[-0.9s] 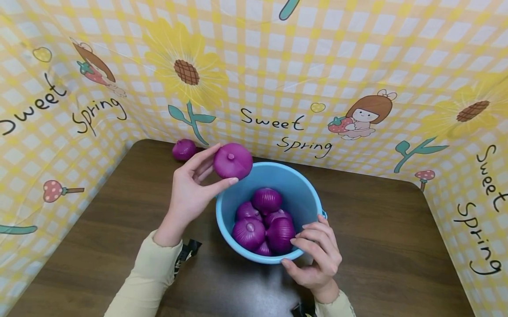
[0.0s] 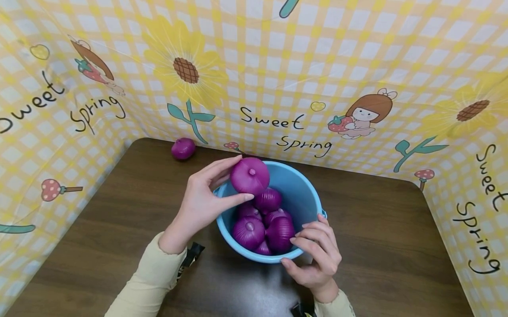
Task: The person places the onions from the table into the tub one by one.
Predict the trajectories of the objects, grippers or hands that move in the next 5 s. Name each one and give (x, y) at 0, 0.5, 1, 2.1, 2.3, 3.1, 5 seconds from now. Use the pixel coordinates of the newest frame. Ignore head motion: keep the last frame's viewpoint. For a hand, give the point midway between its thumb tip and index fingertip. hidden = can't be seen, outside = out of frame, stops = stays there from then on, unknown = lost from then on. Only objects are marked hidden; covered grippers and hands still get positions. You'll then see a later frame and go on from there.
purple onion: (249, 176) (257, 182) (246, 202) stops
left hand: (238, 177) (245, 182) (243, 183) (222, 173) (218, 172) (199, 174) (174, 166)

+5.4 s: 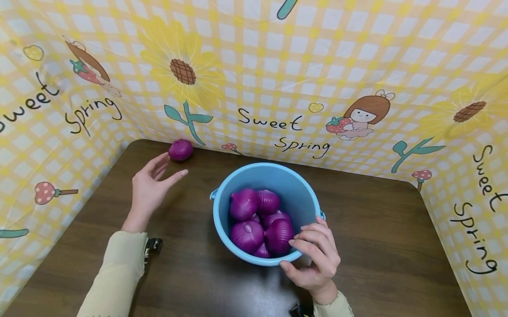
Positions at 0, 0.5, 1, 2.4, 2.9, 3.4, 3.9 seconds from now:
left hand: (170, 162) (170, 154) (171, 147) (173, 148) stops

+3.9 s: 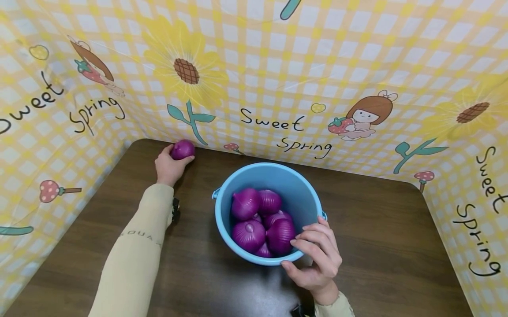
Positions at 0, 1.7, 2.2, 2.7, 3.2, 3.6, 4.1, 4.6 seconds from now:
purple onion: (183, 151) (194, 156) (199, 157) (202, 156) (204, 158) (207, 161) stops
left hand: (176, 151) (185, 156) (190, 156) (193, 156) (196, 159) (197, 161) stops

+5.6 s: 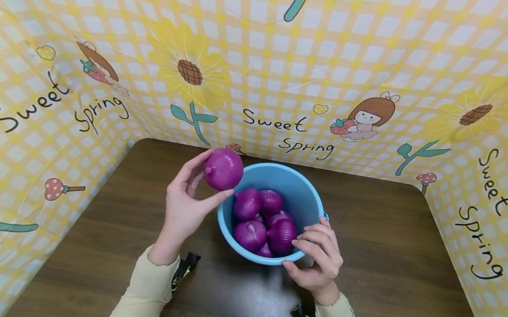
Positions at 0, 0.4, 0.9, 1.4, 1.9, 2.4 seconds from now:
purple onion: (224, 169) (234, 177) (246, 185) (258, 191) (272, 212) (272, 212)
left hand: (212, 171) (224, 179) (236, 186) (248, 192) (253, 195) (243, 190)

